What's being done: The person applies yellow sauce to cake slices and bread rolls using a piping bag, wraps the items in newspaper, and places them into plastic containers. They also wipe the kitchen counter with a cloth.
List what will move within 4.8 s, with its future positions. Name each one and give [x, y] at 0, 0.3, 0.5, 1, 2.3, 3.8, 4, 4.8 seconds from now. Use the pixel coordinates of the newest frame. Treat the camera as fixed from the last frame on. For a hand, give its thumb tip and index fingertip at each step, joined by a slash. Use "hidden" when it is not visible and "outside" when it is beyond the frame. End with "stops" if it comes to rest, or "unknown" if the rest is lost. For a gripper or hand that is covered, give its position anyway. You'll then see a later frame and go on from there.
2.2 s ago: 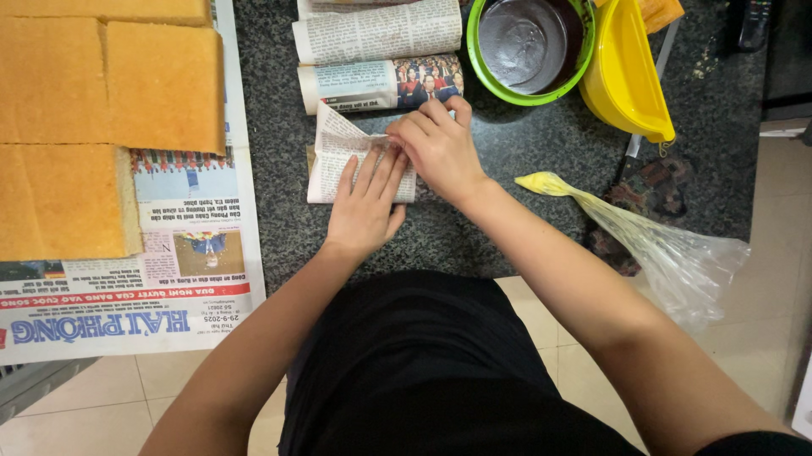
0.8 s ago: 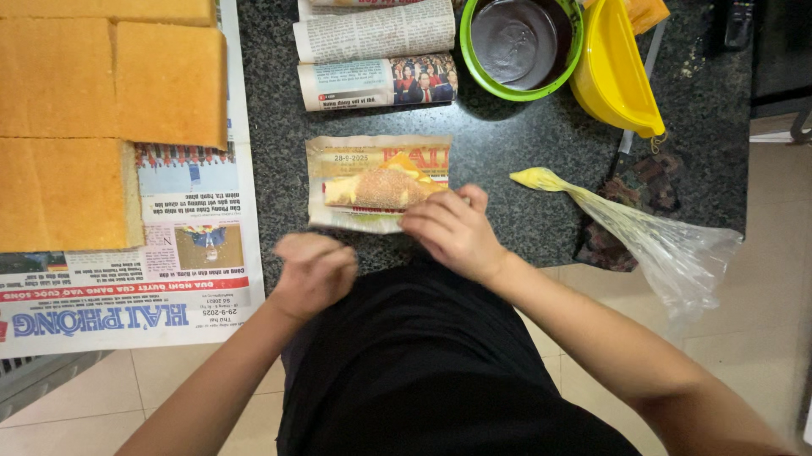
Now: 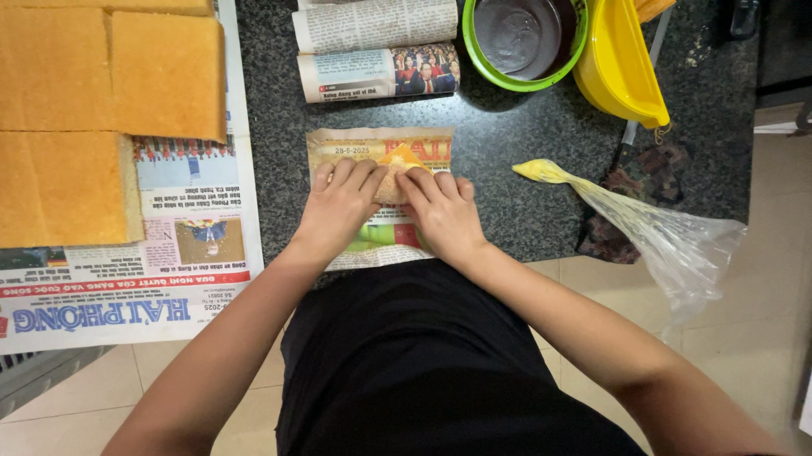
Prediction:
newspaper sheet with red masthead: [379, 203] [379, 203] [379, 203] [379, 203] [379, 203] [382, 208] [379, 202] [381, 185]
filled cake roll: [388, 181] [388, 175] [388, 171] [391, 161] [392, 170] [383, 215] [381, 214] hidden
left hand: [376, 210]/[382, 166] [376, 202]/[385, 159] [377, 196]/[385, 154] [375, 190]/[385, 140] [377, 212]/[389, 141] [379, 238]/[380, 187] [379, 239]/[383, 189] [339, 158]/[343, 137]
right hand: [409, 209]/[401, 175] [408, 201]/[401, 168] [408, 196]/[405, 168] [402, 178]/[417, 147] [404, 200]/[414, 155] [412, 279]/[409, 249] [412, 275]/[405, 247] [391, 184]/[402, 179]

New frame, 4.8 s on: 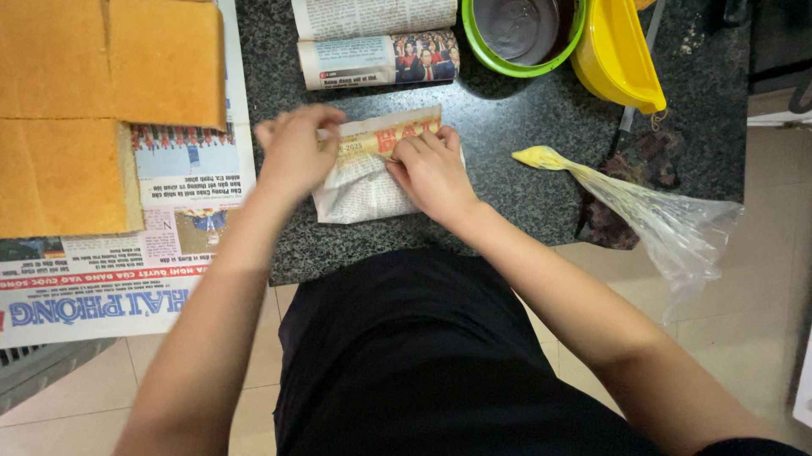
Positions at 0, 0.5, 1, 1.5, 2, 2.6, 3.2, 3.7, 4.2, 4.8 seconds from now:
newspaper sheet with red masthead: [381, 168] [377, 164] [382, 153] [379, 161] [380, 149] [378, 163] [378, 170] [377, 173] [378, 169] [396, 106]
left hand: [339, 142]/[342, 122] [388, 210]/[382, 158] [386, 210]/[374, 144] [323, 129]/[312, 119] [384, 209]/[373, 142] [376, 210]/[375, 159] [382, 220]/[368, 170] [393, 223]/[362, 166] [385, 201]/[355, 136] [377, 119]/[383, 96]
right hand: [390, 167]/[401, 162] [394, 142]/[394, 128] [397, 202]/[388, 149] [406, 196]/[389, 159] [403, 196]/[385, 145] [402, 201]/[387, 163] [401, 209]/[379, 166] [402, 212]/[386, 157] [391, 194]/[377, 130] [407, 129]/[414, 94]

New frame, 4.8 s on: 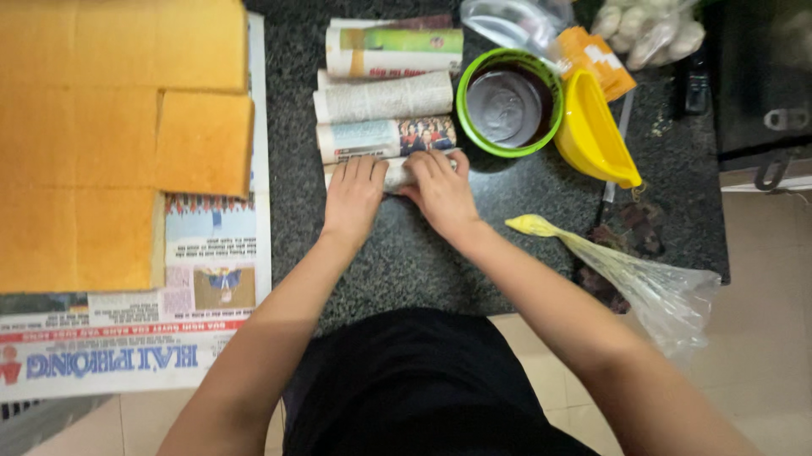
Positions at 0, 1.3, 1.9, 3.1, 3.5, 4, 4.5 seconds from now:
piping bag with yellow sauce: [618, 270] [728, 246] [704, 199] stops
dark patterned cloth: [622, 243] [664, 260] [647, 241] [620, 237] stops
yellow banana-shaped plastic container: [596, 129] [596, 129] [596, 129] [606, 110] [632, 109] [531, 215] [536, 226]
left hand: [376, 184]/[382, 164] [588, 284]/[620, 257] [607, 247]/[616, 237] [497, 263]/[495, 244] [471, 257]/[470, 239] [425, 228]/[422, 208] [379, 133]/[384, 118]
right hand: [402, 191]/[407, 163] [729, 223]/[704, 209] [634, 253]/[640, 242] [605, 148]/[608, 155] [645, 160]/[650, 154] [546, 263]/[551, 236] [462, 115]/[465, 93]

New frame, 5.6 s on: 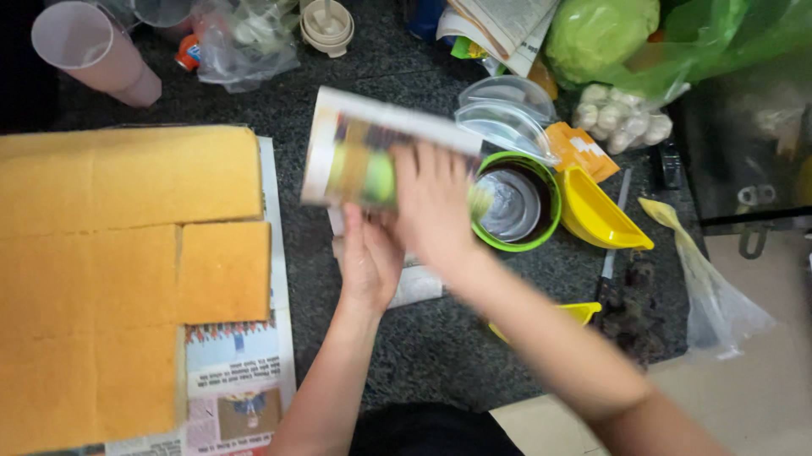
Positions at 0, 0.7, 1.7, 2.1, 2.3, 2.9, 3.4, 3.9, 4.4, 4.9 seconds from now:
newspaper sheet with green picture: [387, 162] [394, 419] [392, 402] [403, 410] stops
filled cake roll with yellow stripes: hidden hidden [397, 385] [397, 385] [413, 372] [410, 369] [324, 374] [347, 411] [474, 409] [575, 368]
left hand: [350, 211]/[371, 181] [348, 439]/[372, 386] outside/[329, 442] [382, 441]/[371, 397] [398, 388]/[414, 337] [394, 398]/[396, 338] [340, 400]/[321, 343] [308, 413]/[354, 345] [457, 394]/[483, 356] [544, 391]/[530, 331]
right hand: [389, 210]/[397, 150] [444, 414]/[445, 401] outside [447, 438]/[449, 419] [452, 405]/[467, 374] [435, 442]/[432, 420] [432, 445]/[424, 413] [440, 434]/[438, 410] [574, 391]/[569, 378] [595, 393]/[578, 302]

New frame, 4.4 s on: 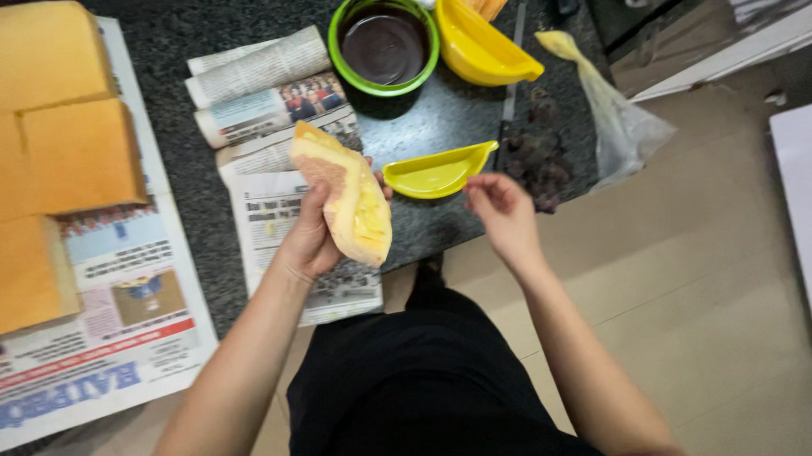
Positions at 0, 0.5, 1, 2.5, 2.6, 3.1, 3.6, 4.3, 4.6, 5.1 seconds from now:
yellow banana-shaped plastic container: [438, 172] [438, 172] [453, 179] [444, 183] [444, 185] [440, 198] [437, 204] [430, 202] [422, 199] [420, 200]
filled cake roll with yellow stripes: [344, 194] [452, 153] [461, 165] [447, 180] [445, 180] [439, 179] [436, 184] [445, 184] [440, 187] [438, 187]
left hand: [323, 182]/[368, 163] [441, 192]/[427, 145] [444, 196]/[454, 135] [428, 214]/[431, 171] [427, 213]/[423, 170] [424, 210]/[422, 169] [423, 217]/[419, 171] [448, 219]/[441, 164] [444, 212]/[442, 171] [449, 209]/[439, 172]
right hand: [473, 189]/[469, 181] [470, 169]/[447, 87] [469, 192]/[458, 120] [474, 201]/[459, 162] [470, 201]/[458, 165] [463, 201]/[451, 165] [460, 202]/[448, 167] [473, 211]/[459, 163] [466, 201]/[456, 171] [467, 203]/[450, 161]

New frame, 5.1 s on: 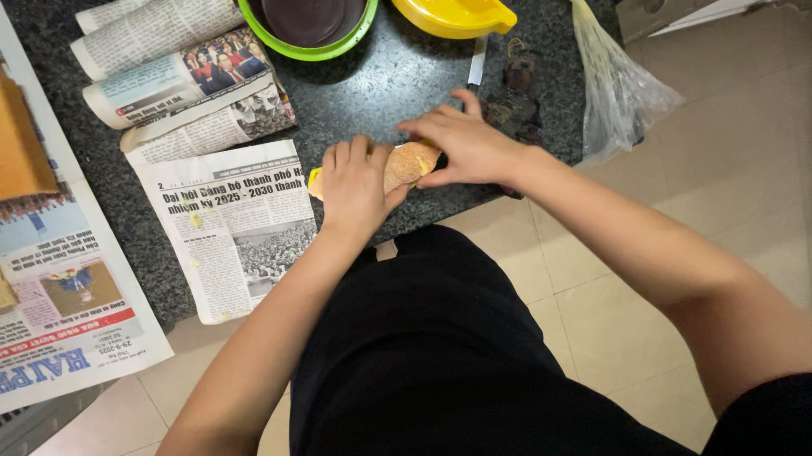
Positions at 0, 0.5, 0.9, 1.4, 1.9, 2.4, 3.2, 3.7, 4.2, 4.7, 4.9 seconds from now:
yellow banana-shaped plastic container: [376, 175] [376, 172] [375, 173] [379, 169] [382, 170] [392, 167] [416, 165] [420, 169] [415, 173] stops
filled cake roll with yellow stripes: [383, 170] [384, 168] [383, 171] [385, 165] [389, 165] [398, 164] [418, 161] [418, 158] [410, 159] [409, 168] [412, 170]
left hand: [403, 190]/[389, 147] [412, 189]/[393, 140] [410, 187]/[397, 149] [417, 184]/[394, 132] [417, 174]/[400, 132] [423, 184]/[404, 128] [425, 177]/[409, 143] [425, 177]/[407, 143] [418, 177]/[401, 144] [417, 183]/[398, 150] [417, 189]/[404, 153]
right hand: [422, 186]/[402, 134] [437, 175]/[433, 139] [431, 162]/[433, 145] [454, 156]/[438, 130] [424, 207]/[431, 166] [417, 218]/[414, 167] [410, 224]/[425, 172] [420, 222]/[454, 158] [437, 211]/[445, 150] [449, 197]/[434, 168] [446, 199]/[436, 172]

